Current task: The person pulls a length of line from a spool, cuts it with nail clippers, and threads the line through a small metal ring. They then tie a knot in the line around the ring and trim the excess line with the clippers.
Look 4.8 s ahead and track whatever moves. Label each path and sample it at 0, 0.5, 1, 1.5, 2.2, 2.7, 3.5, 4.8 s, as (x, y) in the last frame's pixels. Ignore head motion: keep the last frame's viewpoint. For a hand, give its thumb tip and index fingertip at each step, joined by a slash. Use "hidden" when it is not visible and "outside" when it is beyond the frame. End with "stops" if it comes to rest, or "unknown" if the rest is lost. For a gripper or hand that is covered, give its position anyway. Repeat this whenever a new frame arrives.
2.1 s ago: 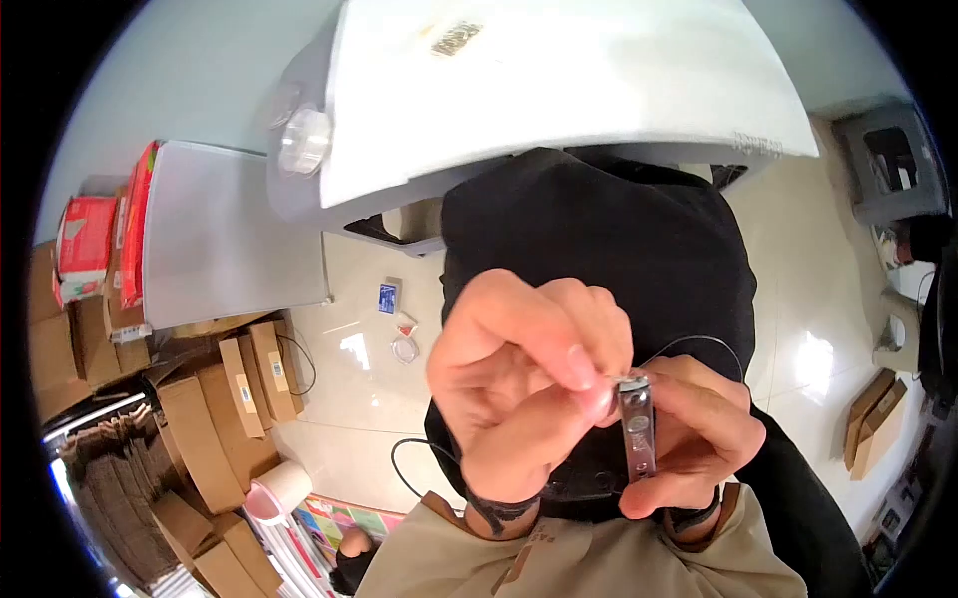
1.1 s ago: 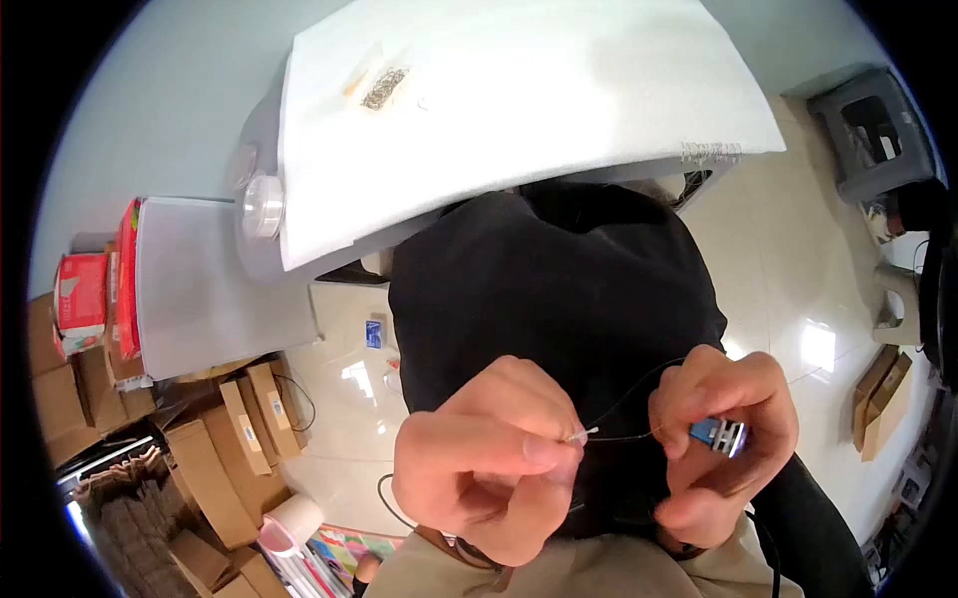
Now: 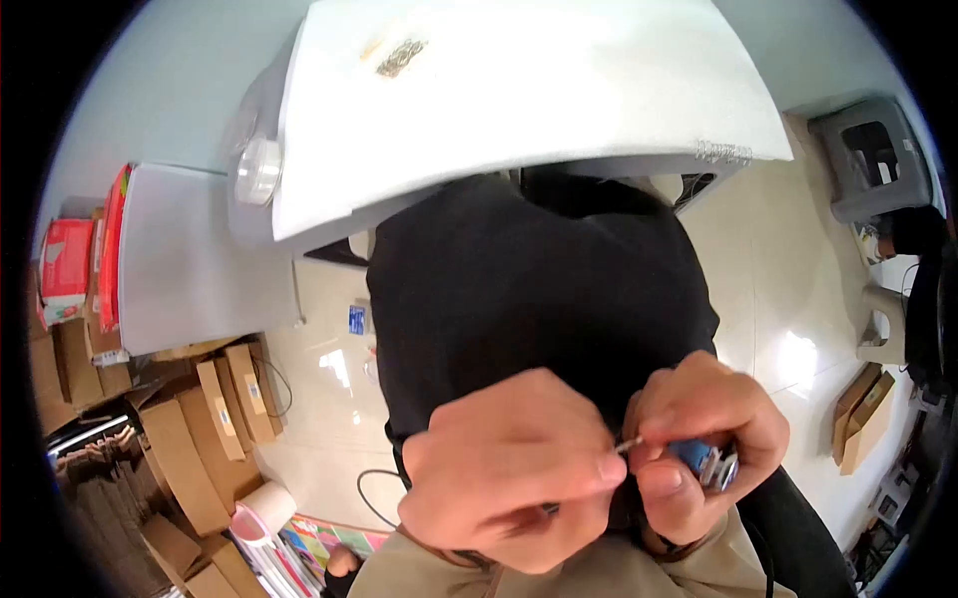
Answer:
metal nail clippers with blue lever: (707, 463) (698, 464) (731, 456) (716, 473) (669, 417) (699, 429) (701, 428) (538, 413)
thin line with small metal fitting: (627, 444) (611, 444) (647, 449) (630, 477) (569, 419) (608, 443) (594, 460) (483, 395)
left hand: (616, 463)/(611, 458) (583, 437)/(598, 414) (627, 464)/(617, 455) (606, 523)/(596, 502) (577, 460)/(559, 420) (592, 454)/(572, 427) (557, 459)/(549, 449) (483, 405)/(416, 379)
right hand: (614, 467)/(658, 428) (586, 457)/(624, 431) (648, 470)/(676, 437) (635, 480)/(659, 447) (568, 432)/(599, 397) (592, 443)/(624, 407) (594, 436)/(620, 403) (529, 464)/(542, 359)

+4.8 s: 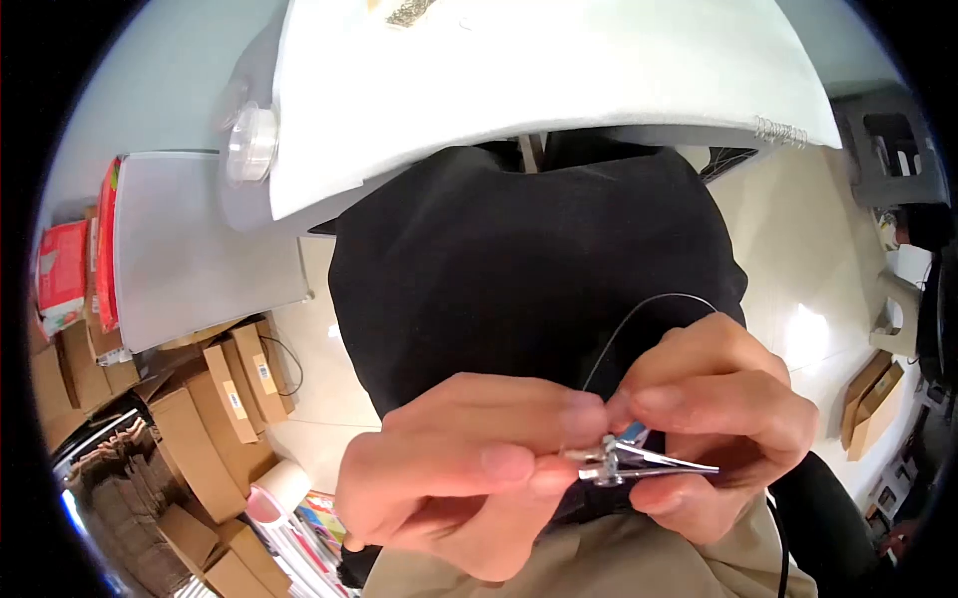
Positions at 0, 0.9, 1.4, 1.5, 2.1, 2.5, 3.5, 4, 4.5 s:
metal nail clippers with blue lever: (641, 463) (644, 479) (657, 458) (661, 462) (658, 475) (667, 480) hidden hidden hidden
thin line with small metal fitting: (581, 453) (707, 426) (691, 467) (689, 466) (675, 456) (675, 461) (677, 466) (692, 493) (794, 290)
left hand: (570, 455)/(495, 445) (689, 448)/(653, 418) (666, 468)/(655, 458) (668, 469)/(634, 461) (667, 452)/(620, 439) (644, 454)/(628, 444) (631, 476)/(607, 444) (684, 506)/(686, 510) (697, 454)/(702, 426)
right hand: (624, 520)/(649, 398) (689, 463)/(723, 388) (699, 510)/(722, 430) (700, 503)/(722, 426) (686, 491)/(715, 412) (684, 501)/(726, 415) (668, 566)/(719, 490) (697, 510)/(704, 476) (704, 452)/(714, 433)

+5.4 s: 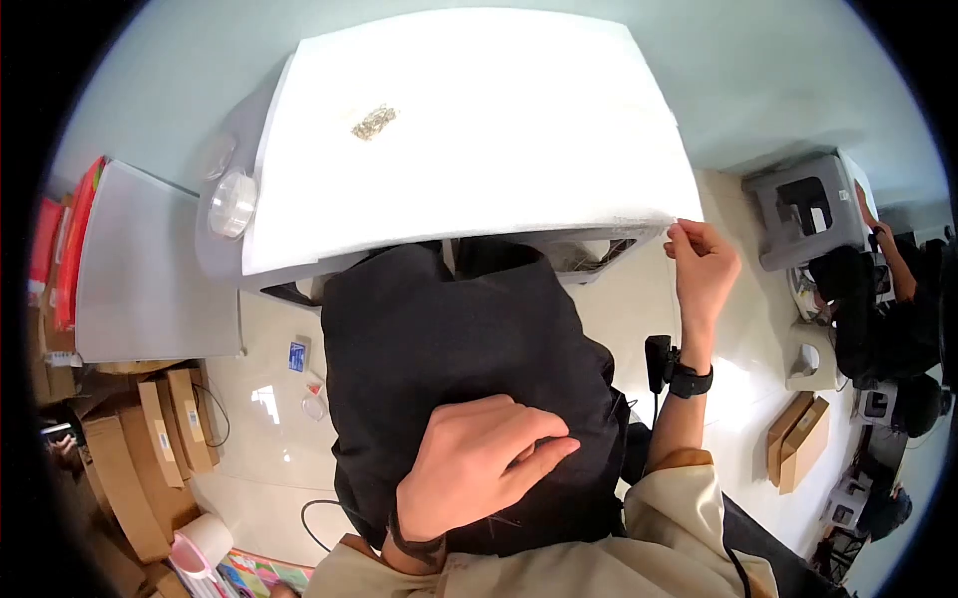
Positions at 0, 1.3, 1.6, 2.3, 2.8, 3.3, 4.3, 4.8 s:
clear plastic spool of fishing line: (232, 203) (232, 203) (232, 203) (232, 203) (232, 203) (232, 203) (400, 459) (461, 454)
left hand: (562, 446)/(553, 434) (571, 449)/(564, 441) (578, 451)/(570, 443) (591, 464)/(582, 454) (509, 464)/(499, 460) (218, 210)/(196, 215) (382, 509)/(256, 374) (437, 472)/(455, 433)
right hand: (679, 225)/(679, 222) (672, 227)/(671, 220) (668, 230)/(669, 224) (707, 325)/(716, 304) (584, 407)/(583, 394) (476, 453)/(471, 444) (530, 503)/(517, 315) (556, 394)/(540, 279)

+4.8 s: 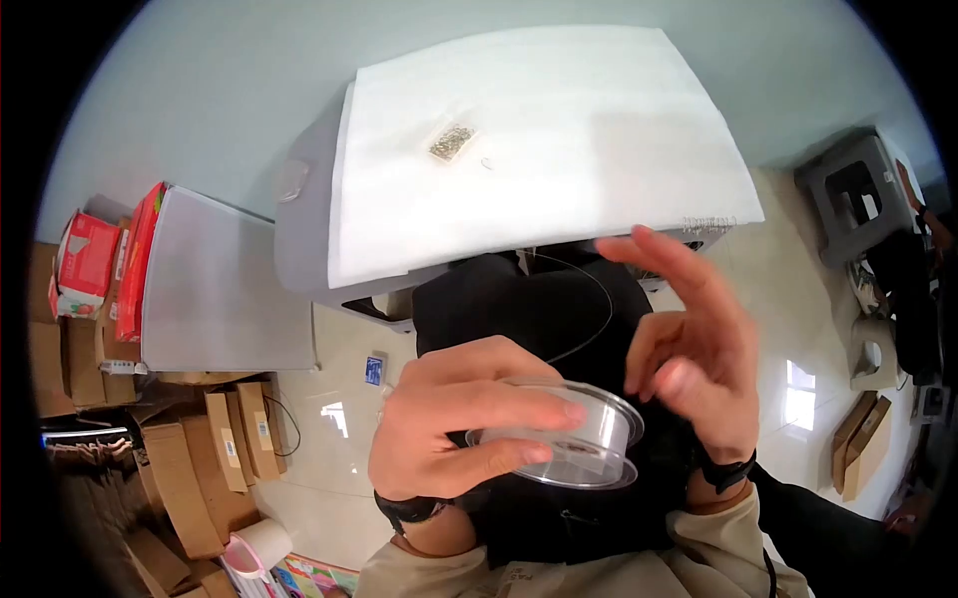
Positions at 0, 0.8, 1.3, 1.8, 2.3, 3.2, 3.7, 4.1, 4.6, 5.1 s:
clear plastic spool of fishing line: (566, 434) (447, 360) (388, 336) (338, 351) (278, 344) (261, 381) (351, 405) (359, 436) (413, 462) (485, 460)
long length of clear fishing line: (609, 306) (596, 356) (591, 353) (587, 350) (595, 331) (583, 383) (531, 442) (570, 432) (641, 401) (515, 423)
left hand: (543, 452)/(565, 409) (414, 347)/(361, 292) (356, 315)/(331, 266) (319, 340)/(307, 290) (267, 340)/(259, 298) (235, 372)/(221, 330) (332, 410)/(319, 371) (340, 441)/(314, 403) (383, 489)/(338, 449) (480, 468)/(490, 396)
right hand: (654, 368)/(632, 272) (677, 342)/(685, 359) (766, 338)/(769, 337) (766, 374)/(765, 371) (786, 334)/(778, 325) (760, 365)/(760, 381) (775, 360)/(770, 388) (756, 356)/(756, 365) (503, 475)/(522, 453) (539, 397)/(555, 401)

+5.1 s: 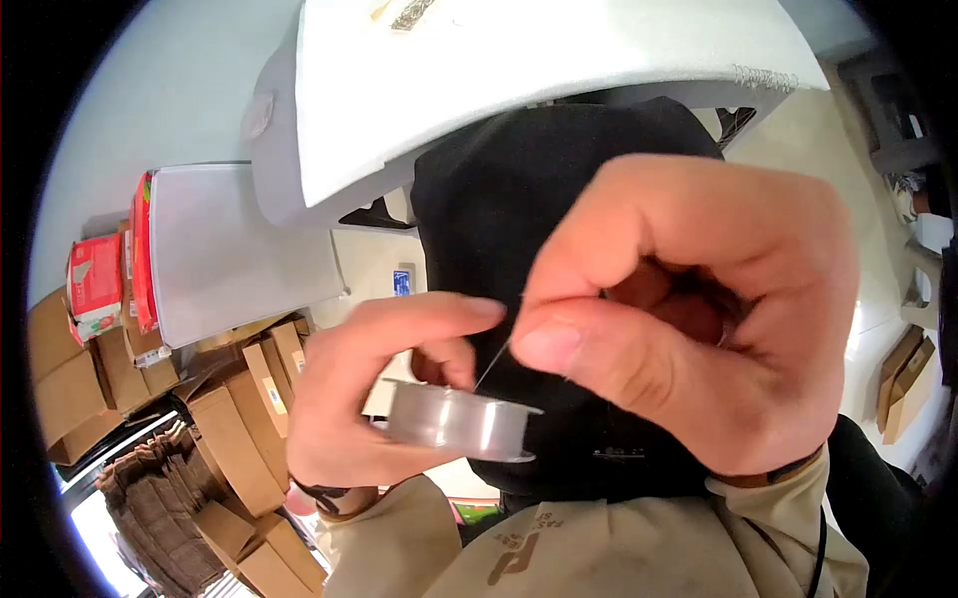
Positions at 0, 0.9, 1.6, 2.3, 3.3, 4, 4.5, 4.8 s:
metal nail clippers with blue lever: (618, 453) (618, 453) (618, 453) (618, 453) (618, 453) (618, 453) (612, 484) (605, 513)
clear plastic spool of fishing line: (458, 420) (440, 375) (333, 398) (416, 418) (247, 245) (294, 414) (337, 402) (354, 371)
long length of clear fishing line: (494, 363) (610, 221) (537, 262) (558, 392) (457, 362) (578, 412) (550, 414) (551, 417)
left hand: (466, 422)/(457, 316) (447, 371)/(427, 307) (341, 405)/(315, 307) (426, 414)/(421, 373) (226, 262)/(222, 203) (319, 404)/(331, 349) (318, 402)/(366, 358) (336, 384)/(397, 359)

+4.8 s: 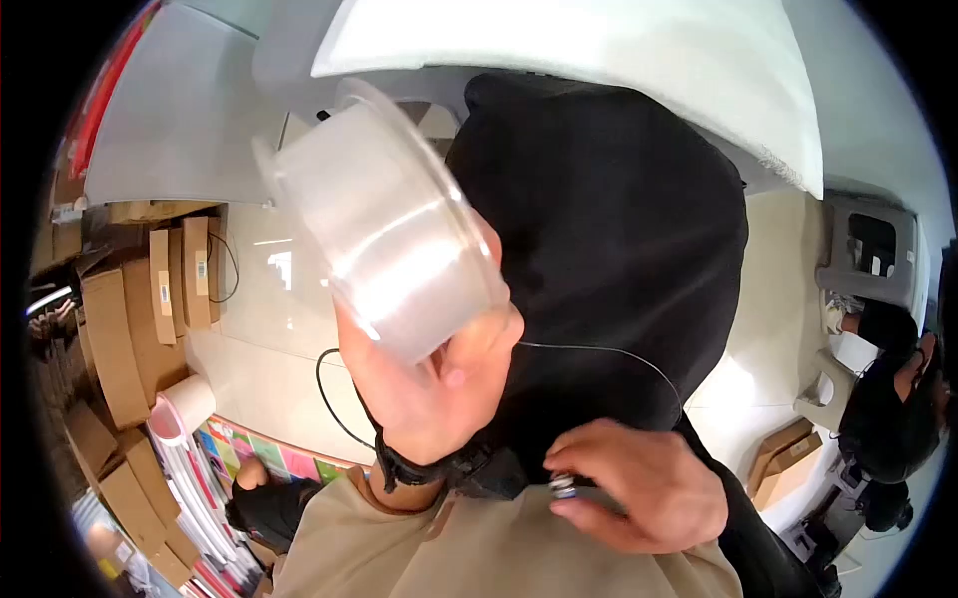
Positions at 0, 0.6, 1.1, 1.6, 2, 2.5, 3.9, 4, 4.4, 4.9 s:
metal nail clippers with blue lever: (569, 484) (573, 345) (580, 307) (559, 280) (563, 289) (533, 449) stops
clear plastic spool of fishing line: (386, 227) (329, 201) (395, 207) (382, 171) (374, 166) (159, 248) (319, 17) stops
long length of clear fishing line: (606, 350) (617, 341) (625, 333) (581, 332) (540, 331) (482, 329) (536, 275) (566, 323) (680, 314) (668, 293)
left hand: (315, 252)/(444, 235) (374, 205)/(458, 155) (375, 238)/(465, 161) (345, 217)/(480, 177) (360, 227)/(438, 179) (232, 219)/(261, 175) (509, 308)/(556, 301) (519, 300)/(568, 309) (634, 329)/(626, 325) (649, 343)/(658, 343)
right hand: (566, 498)/(566, 464) (569, 373)/(628, 291) (575, 327)/(623, 258) (559, 335)/(601, 291) (554, 356)/(593, 316) (518, 416)/(548, 338) (557, 349)/(570, 351) (580, 352)/(591, 348) (719, 328)/(747, 320) (684, 245)/(709, 240)

